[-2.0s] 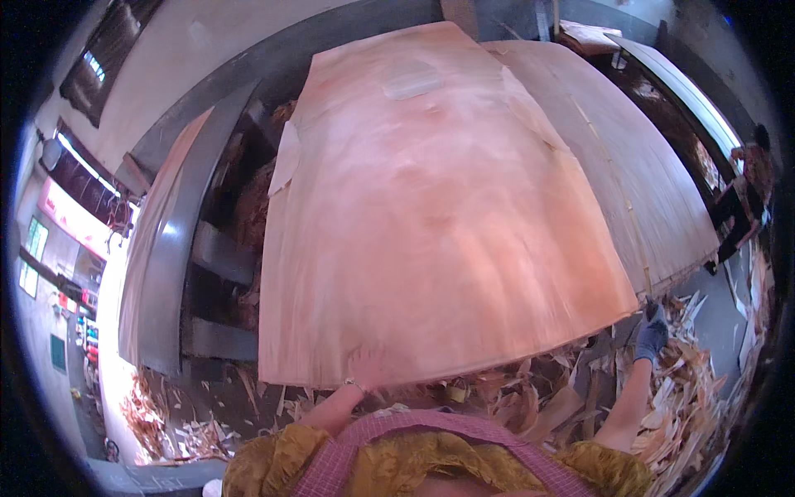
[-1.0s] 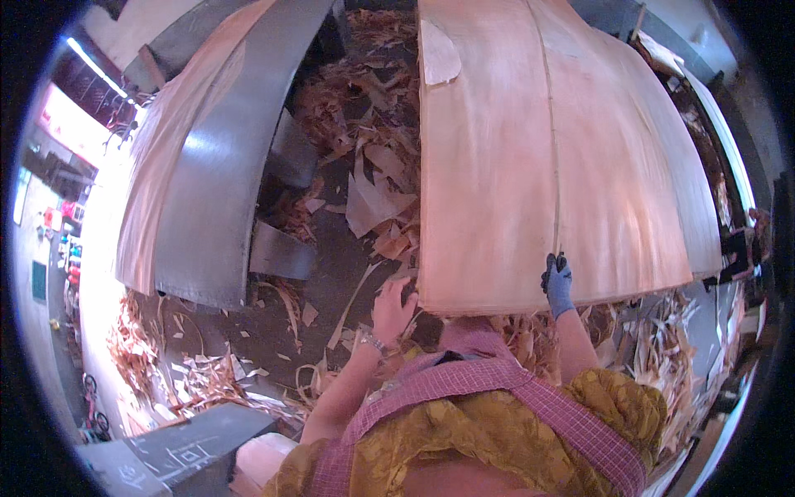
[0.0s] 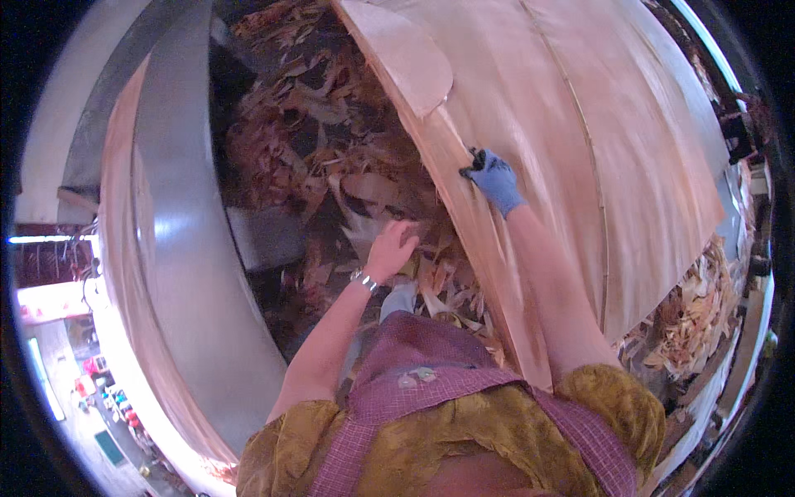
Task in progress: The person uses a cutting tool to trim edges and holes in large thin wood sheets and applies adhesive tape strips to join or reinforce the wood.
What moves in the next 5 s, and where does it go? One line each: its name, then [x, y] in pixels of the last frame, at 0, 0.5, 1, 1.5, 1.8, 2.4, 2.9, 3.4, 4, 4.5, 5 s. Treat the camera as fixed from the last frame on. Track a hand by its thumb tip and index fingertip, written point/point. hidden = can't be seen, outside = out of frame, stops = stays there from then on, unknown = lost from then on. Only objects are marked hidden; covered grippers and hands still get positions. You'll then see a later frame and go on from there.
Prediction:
small utility knife: [475, 157] [506, 156] [464, 186] [594, 262] [596, 261] [364, 391] [245, 445] [218, 440] [231, 439] [232, 431] [224, 437]
long thin bamboo stick: [593, 162] [593, 162] [593, 162] [573, 112] [557, 65] [228, 316] [213, 445] [202, 447] [172, 421] [167, 416] [165, 418]
large thin wood veneer sheet: [124, 236] [124, 236] [124, 236] [124, 236] [124, 236] [124, 236] [124, 236] [124, 236] [124, 236] [124, 236] [172, 389]
left hand: [414, 240]/[411, 226] [432, 123]/[431, 87] [455, 129]/[463, 104] [434, 252]/[433, 224] [383, 372]/[371, 356] [371, 474]/[360, 467] outside/[289, 482] [248, 482]/[254, 486] [210, 460]/[216, 463] [202, 451]/[207, 452] [200, 451]/[205, 453]
right hand: [462, 169]/[476, 162] [489, 171]/[487, 173] [465, 195]/[464, 179] [598, 275]/[609, 263] [594, 264]/[598, 260] [359, 400]/[361, 390] [242, 450]/[249, 448] [221, 445]/[212, 426] [231, 442]/[230, 435] [236, 438]/[239, 437] [228, 442]/[230, 442]

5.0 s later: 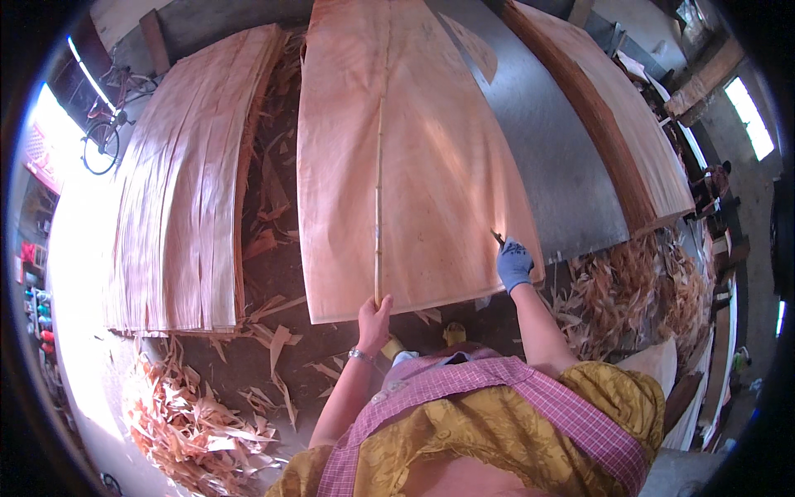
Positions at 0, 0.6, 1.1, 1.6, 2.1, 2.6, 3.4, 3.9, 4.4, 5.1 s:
small utility knife: [498, 237] [332, 192] [329, 224] [409, 263] [383, 268] [286, 247] [471, 196] [526, 239] [514, 279] [412, 275]
long thin bamboo stick: [379, 189] hidden hidden hidden [401, 326] [401, 326] [401, 326] [401, 326] [401, 326] [397, 321]
large thin wood veneer sheet: [400, 168] [406, 153] [394, 158] [380, 177] [380, 172] [381, 169] [373, 184] [375, 178] [389, 204] [352, 189]
left hand: [389, 297]/[389, 307] [397, 320]/[375, 306] [389, 300]/[395, 305] [397, 307]/[401, 312] [300, 289]/[309, 296] [287, 278]/[284, 274] [254, 288]/[264, 289] [248, 289]/[257, 293] [247, 284]/[256, 293] [273, 328]/[279, 326]
right hand: [502, 246]/[506, 245] [323, 210]/[326, 204] [323, 244]/[328, 245] [398, 272]/[411, 266] [374, 277]/[378, 266] [280, 269]/[289, 262] [456, 211]/[468, 212] [509, 252]/[516, 254] [502, 279]/[508, 276] [403, 282]/[407, 288]

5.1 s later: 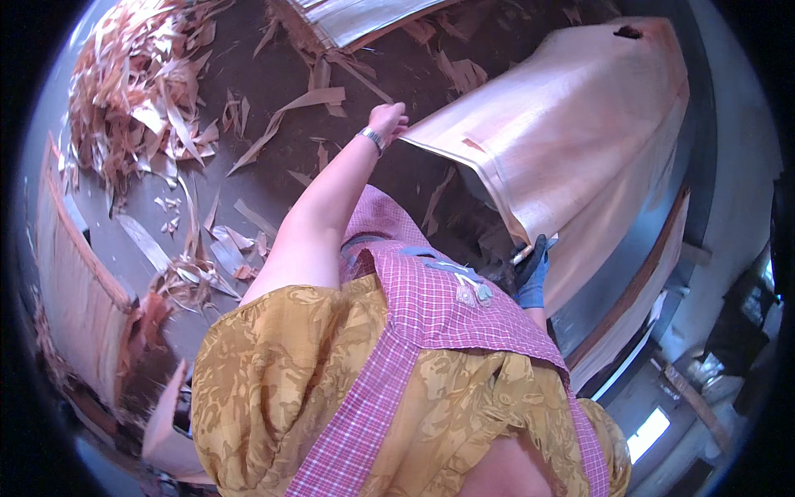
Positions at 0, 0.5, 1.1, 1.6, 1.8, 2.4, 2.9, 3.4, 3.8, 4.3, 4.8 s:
small utility knife: [550, 242] [528, 248] [584, 293] [624, 342] [616, 353] [559, 357] [603, 320] [553, 352] [587, 308] [573, 317] [552, 338]
long thin bamboo stick: [522, 255] [561, 268] [620, 289] hidden hidden hidden hidden hidden hidden hidden hidden
large thin wood veneer sheet: [571, 143] [589, 160] [618, 151] [648, 214] [651, 255] [629, 277] [640, 244] [621, 282] [634, 244] [639, 239] [632, 256]
left hand: [404, 107]/[405, 112] [383, 170]/[385, 171] [480, 152]/[500, 177] [600, 268]/[595, 274] [613, 315]/[604, 315] [500, 267]/[499, 256] [577, 244]/[574, 237] [484, 286]/[485, 277] [540, 186]/[534, 178] [524, 170]/[523, 167] [527, 214]/[518, 208]
right hand: [541, 237]/[532, 239] [576, 228]/[556, 233] [632, 273]/[628, 258] [618, 339]/[616, 341] [611, 349]/[607, 354] [558, 355]/[553, 354] [603, 316]/[599, 315] [554, 349]/[551, 349] [586, 303]/[581, 306] [574, 313]/[569, 312] [553, 335]/[551, 337]

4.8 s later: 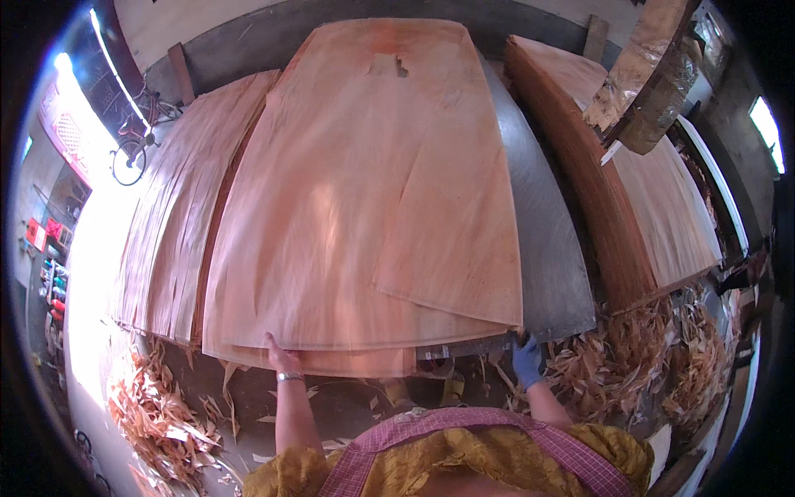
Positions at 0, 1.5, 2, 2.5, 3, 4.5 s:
small utility knife: [522, 337] [520, 335] [489, 346] [497, 370] [569, 397] [528, 240]
long thin bamboo stick: hidden [489, 205] [463, 228] [478, 261] stops
large thin wood veneer sheet: [379, 199] [407, 197] [397, 210] [426, 221] [458, 120] [458, 120]
left hand: [267, 332]/[278, 330] [273, 315]/[275, 317] [231, 308]/[235, 312] [263, 345]/[253, 340] [530, 320]/[536, 297] [534, 166]/[518, 156]
right hand: [513, 337]/[523, 336] [515, 338]/[526, 334] [480, 350]/[493, 344] [494, 373]/[500, 370] [566, 403]/[566, 404] [531, 241]/[528, 239]

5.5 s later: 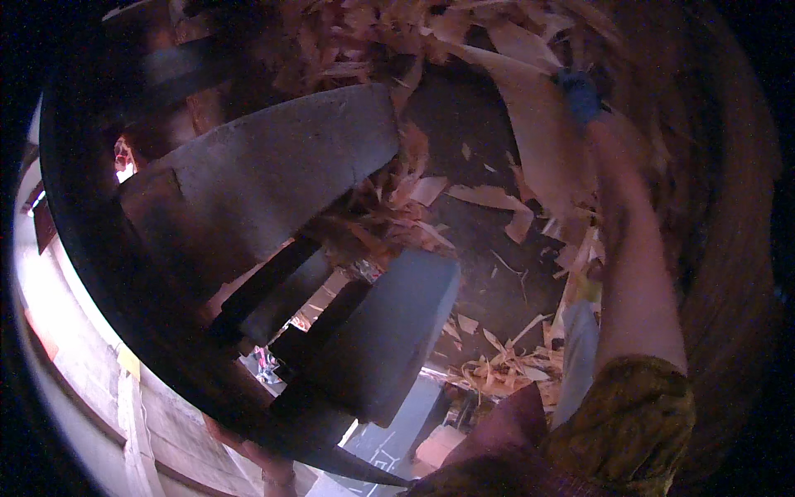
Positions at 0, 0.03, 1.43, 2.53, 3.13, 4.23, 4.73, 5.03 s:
small utility knife: hidden hidden [33, 179] hidden hidden [75, 89] [95, 115] [102, 57]
curved veneer scrap: [540, 124] [539, 125] hidden [52, 137] hidden [80, 69] hidden hidden
left hand: [243, 445]/[207, 405] [244, 445]/[207, 405] [224, 415]/[196, 385] [54, 126]/[64, 116] [37, 158]/[45, 151] [81, 85]/[78, 143] [72, 128]/[73, 169] [78, 118]/[80, 159]

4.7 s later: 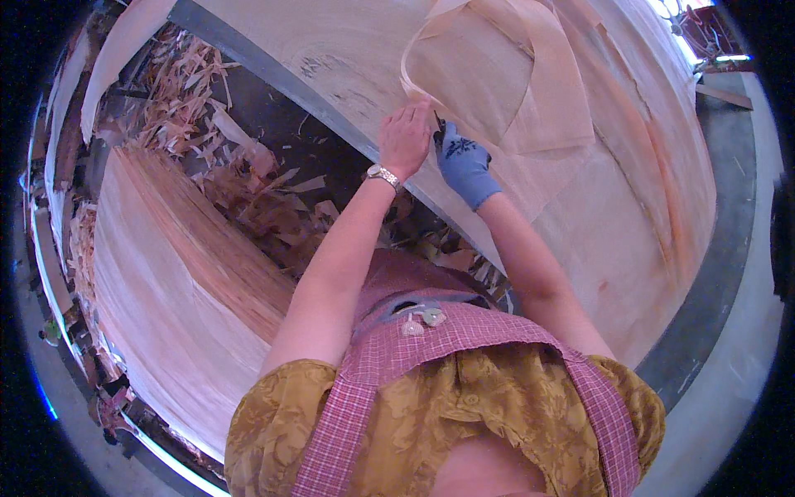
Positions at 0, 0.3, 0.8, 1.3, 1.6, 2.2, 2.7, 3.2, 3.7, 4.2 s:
small utility knife: [439, 127] [447, 161] [540, 210] [504, 171] [510, 206] [484, 180] [493, 186] [553, 128] [560, 110] [397, 106]
curved veneer scrap: [497, 155] [494, 155] [501, 156] [500, 155] [505, 149] [496, 147] [520, 48] [546, 49] [521, 21] [349, 27]
leaf-shaped veneer patch: hidden hidden hidden hidden hidden [452, 161] [467, 160] [476, 171] [476, 171] hidden
left hand: [429, 129]/[428, 102] [433, 133]/[426, 107] [446, 146]/[425, 99] [446, 142]/[429, 94] [479, 183]/[485, 161] [419, 104]/[435, 88] outside [459, 11]/outside outside outside
right hand: [444, 144]/[449, 135] [456, 183]/[460, 171] [537, 209]/[535, 201] [509, 180]/[507, 168] [517, 228]/[521, 214] [486, 196]/[493, 193] [495, 200]/[501, 193] [520, 129]/[552, 127] [560, 117]/[564, 113] [423, 111]/[417, 91]

